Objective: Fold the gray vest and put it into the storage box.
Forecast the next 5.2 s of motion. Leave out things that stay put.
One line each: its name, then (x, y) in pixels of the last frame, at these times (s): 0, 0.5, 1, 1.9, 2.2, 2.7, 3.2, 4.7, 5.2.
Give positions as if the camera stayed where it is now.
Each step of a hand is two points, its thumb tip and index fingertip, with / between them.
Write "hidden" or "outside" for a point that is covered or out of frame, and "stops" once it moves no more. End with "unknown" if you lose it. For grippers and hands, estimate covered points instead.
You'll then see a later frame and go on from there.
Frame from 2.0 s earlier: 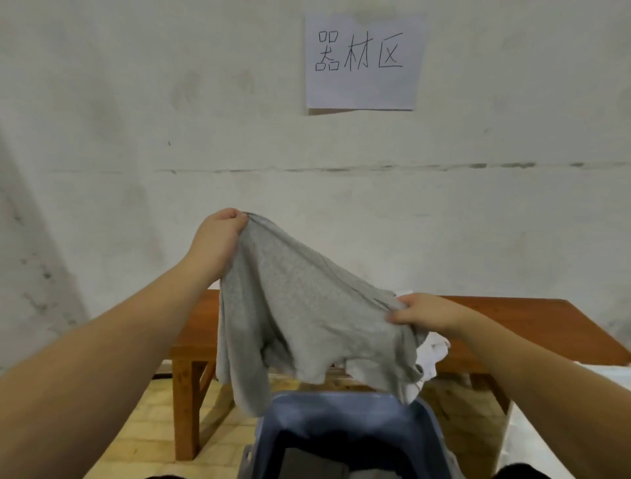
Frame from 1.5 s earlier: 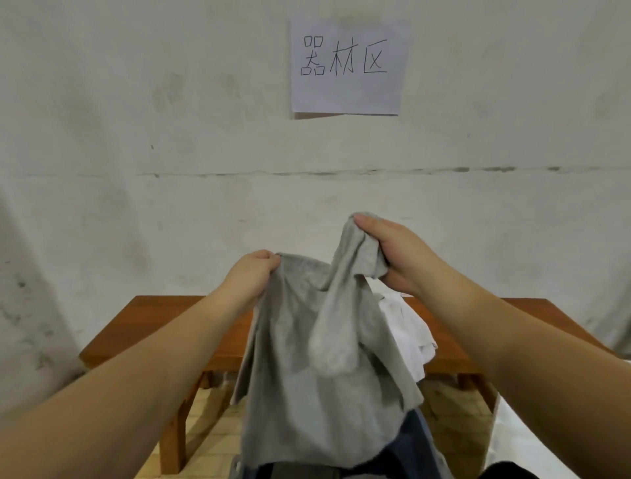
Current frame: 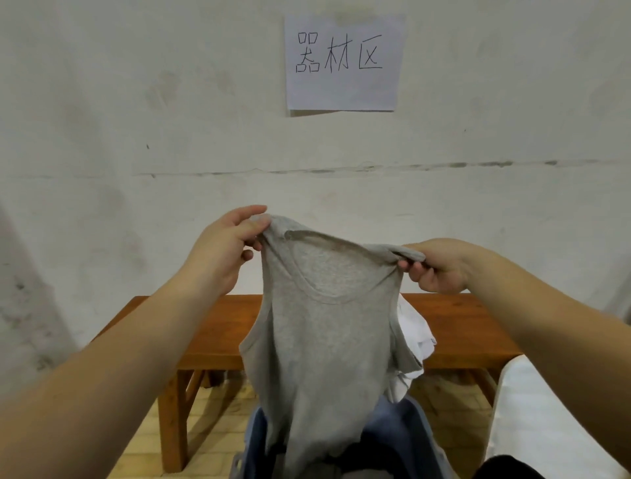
gray vest: (330, 346) (339, 342) (333, 335) (325, 366) (316, 358) (294, 353) (325, 378) (317, 375) (316, 347)
left hand: (266, 218)/(266, 208) (258, 219)/(262, 212) (256, 213)/(261, 217) (317, 236)/(316, 241) (304, 225)/(307, 230) (266, 221)/(270, 227) (293, 241)/(295, 246) (195, 298)/(193, 294) (201, 289)/(199, 287)
right hand: (392, 257)/(396, 261) (391, 223)/(393, 233) (393, 220)/(385, 221) (318, 225)/(315, 227) (314, 308)/(320, 294) (355, 326)/(345, 335) (329, 318)/(309, 318) (433, 289)/(423, 289) (431, 283)/(429, 284)

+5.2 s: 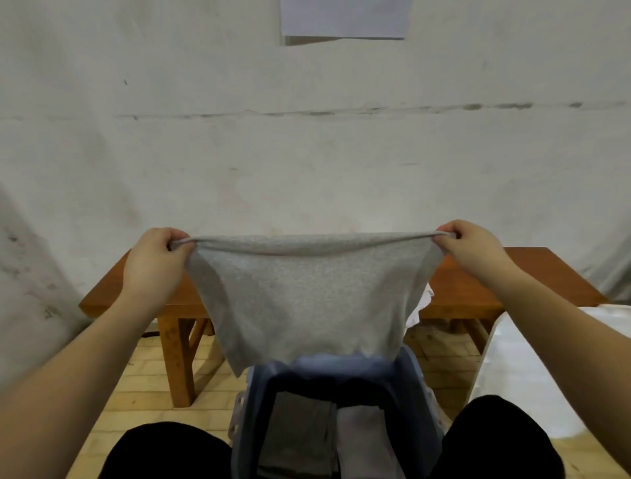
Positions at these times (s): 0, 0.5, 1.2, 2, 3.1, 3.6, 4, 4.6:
gray vest: (314, 296) (308, 258) (337, 284) (333, 267) (284, 255) (278, 253) (276, 281) (279, 295)
left hand: (192, 237)/(190, 235) (146, 170)/(152, 171) (340, 164)/(340, 147) (274, 265)/(272, 268) (235, 192)/(239, 194) (247, 193)/(250, 194) (245, 276)/(250, 273) (251, 305)/(244, 312)
right hand: (435, 233)/(433, 234) (453, 168)/(445, 177) (325, 177)/(331, 175) (343, 181)/(346, 153) (321, 189)/(315, 190) (307, 198)/(306, 198) (308, 273)/(304, 272) (309, 313)/(312, 321)

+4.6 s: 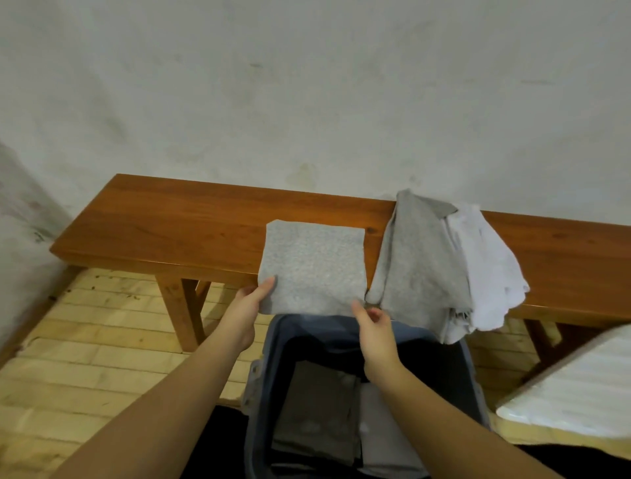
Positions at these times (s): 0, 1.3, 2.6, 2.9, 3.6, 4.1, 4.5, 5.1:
gray vest: (314, 267) (390, 415) (416, 429) stops
gray vest: (419, 267) (419, 267) (419, 267) (419, 267) (425, 256) (419, 246) (459, 191) (389, 285)
left hand: (276, 279)/(264, 281) (354, 397)/(353, 400) (388, 379)/(385, 387) (418, 318)/(416, 298) (404, 282)/(409, 276) (395, 167)/(406, 181) (444, 49)/(406, 74) (467, 49)/(442, 86)
right hand: (354, 299)/(356, 306) (424, 409)/(421, 413) (414, 397)/(412, 403) (452, 325)/(447, 320) (447, 277)/(449, 281) (502, 199)/(486, 199) outside/(564, 10) (501, 177)/(482, 160)

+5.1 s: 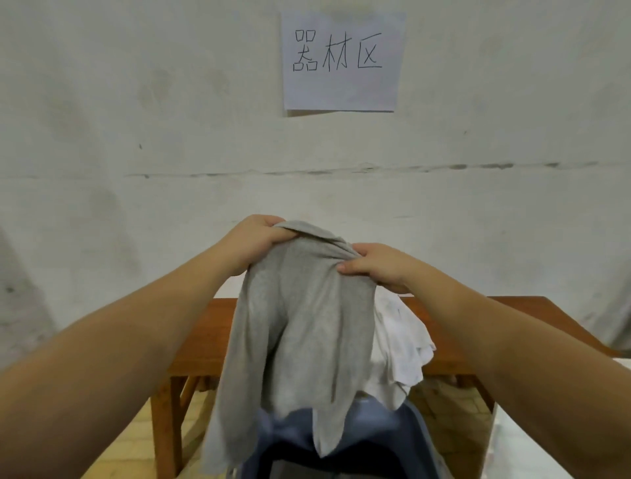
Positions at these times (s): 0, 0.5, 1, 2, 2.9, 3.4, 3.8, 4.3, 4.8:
gray vest: (301, 331) (309, 318) (310, 333) (338, 329) (323, 344) (336, 350) (313, 348) (301, 361) (331, 377)
left hand: (299, 231)/(298, 240) (252, 202)/(256, 209) (281, 244)/(282, 252) (267, 222)/(264, 219) (240, 200)/(243, 199) (332, 229)/(339, 230) (301, 216)/(310, 216) (248, 218)/(254, 216) (302, 239)/(310, 242)
right hand: (336, 270)/(332, 264) (359, 321)/(356, 319) (345, 229)/(340, 232) (375, 237)/(377, 241) (377, 213)/(377, 217) (321, 188)/(323, 211) (332, 354)/(310, 336) (353, 337)/(356, 342) (308, 323)/(301, 321)

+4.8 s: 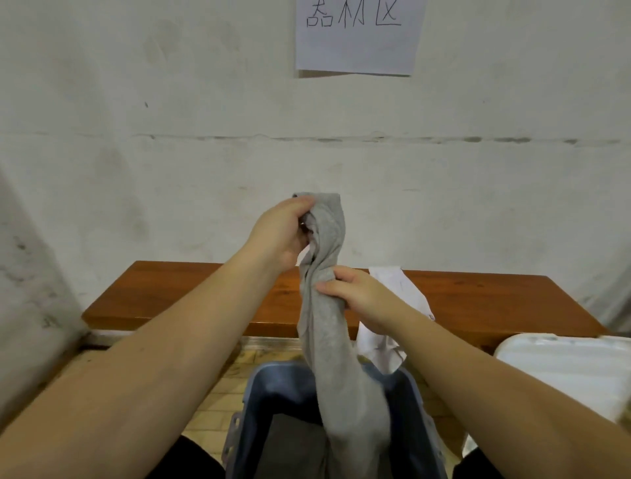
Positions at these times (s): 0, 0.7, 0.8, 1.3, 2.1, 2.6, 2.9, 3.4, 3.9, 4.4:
gray vest: (333, 336) (347, 326) (345, 331) (337, 342) (324, 325) (328, 341) (327, 327) (326, 278) (344, 303) (347, 301)
left hand: (312, 200)/(320, 202) (316, 325)/(324, 310) (313, 328)/(328, 319) (291, 278)/(298, 279) (213, 262)/(213, 266) (223, 283)/(227, 280) (222, 258)/(216, 268) (190, 191)/(200, 194) (355, 192)/(364, 191) (356, 193)/(344, 179)
right hand: (315, 282)/(308, 280) (383, 236)/(360, 236) (384, 237)/(362, 235) (393, 246)/(380, 247) (439, 260)/(437, 263) (437, 280)/(432, 277) (444, 266)/(442, 275) (451, 205)/(442, 206) (353, 202)/(351, 201) (337, 204)/(339, 203)

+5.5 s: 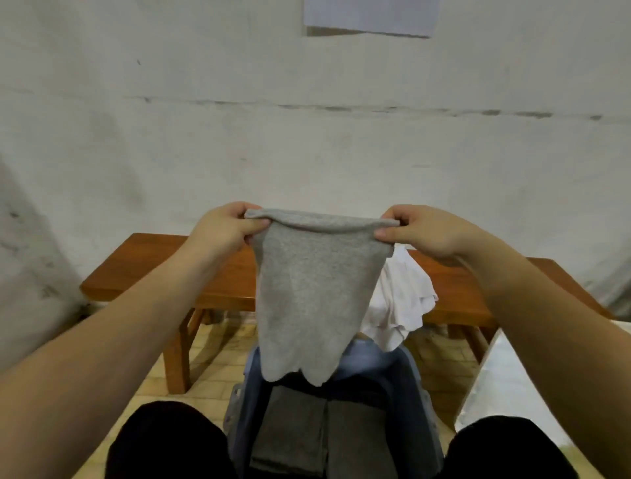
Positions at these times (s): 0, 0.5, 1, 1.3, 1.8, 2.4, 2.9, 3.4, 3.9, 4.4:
gray vest: (314, 291) (313, 282) (320, 257) (320, 252) (316, 259) (315, 282) (313, 287) (309, 298) (317, 332) (319, 405)
left hand: (267, 220)/(268, 218) (256, 217)/(262, 217) (271, 191)/(274, 184) (286, 198)/(289, 194) (290, 212)/(293, 210) (281, 294)/(286, 289) (287, 295)/(282, 302) (286, 302)/(293, 297) (286, 342)/(295, 343) (287, 397)/(289, 398)
right hand: (372, 233)/(378, 236) (359, 235)/(355, 233) (364, 193)/(361, 196) (356, 199)/(355, 203) (347, 210)/(345, 215) (349, 310)/(342, 304) (344, 302)/(347, 308) (341, 311)/(335, 310) (351, 355)/(345, 357) (349, 417)/(347, 421)

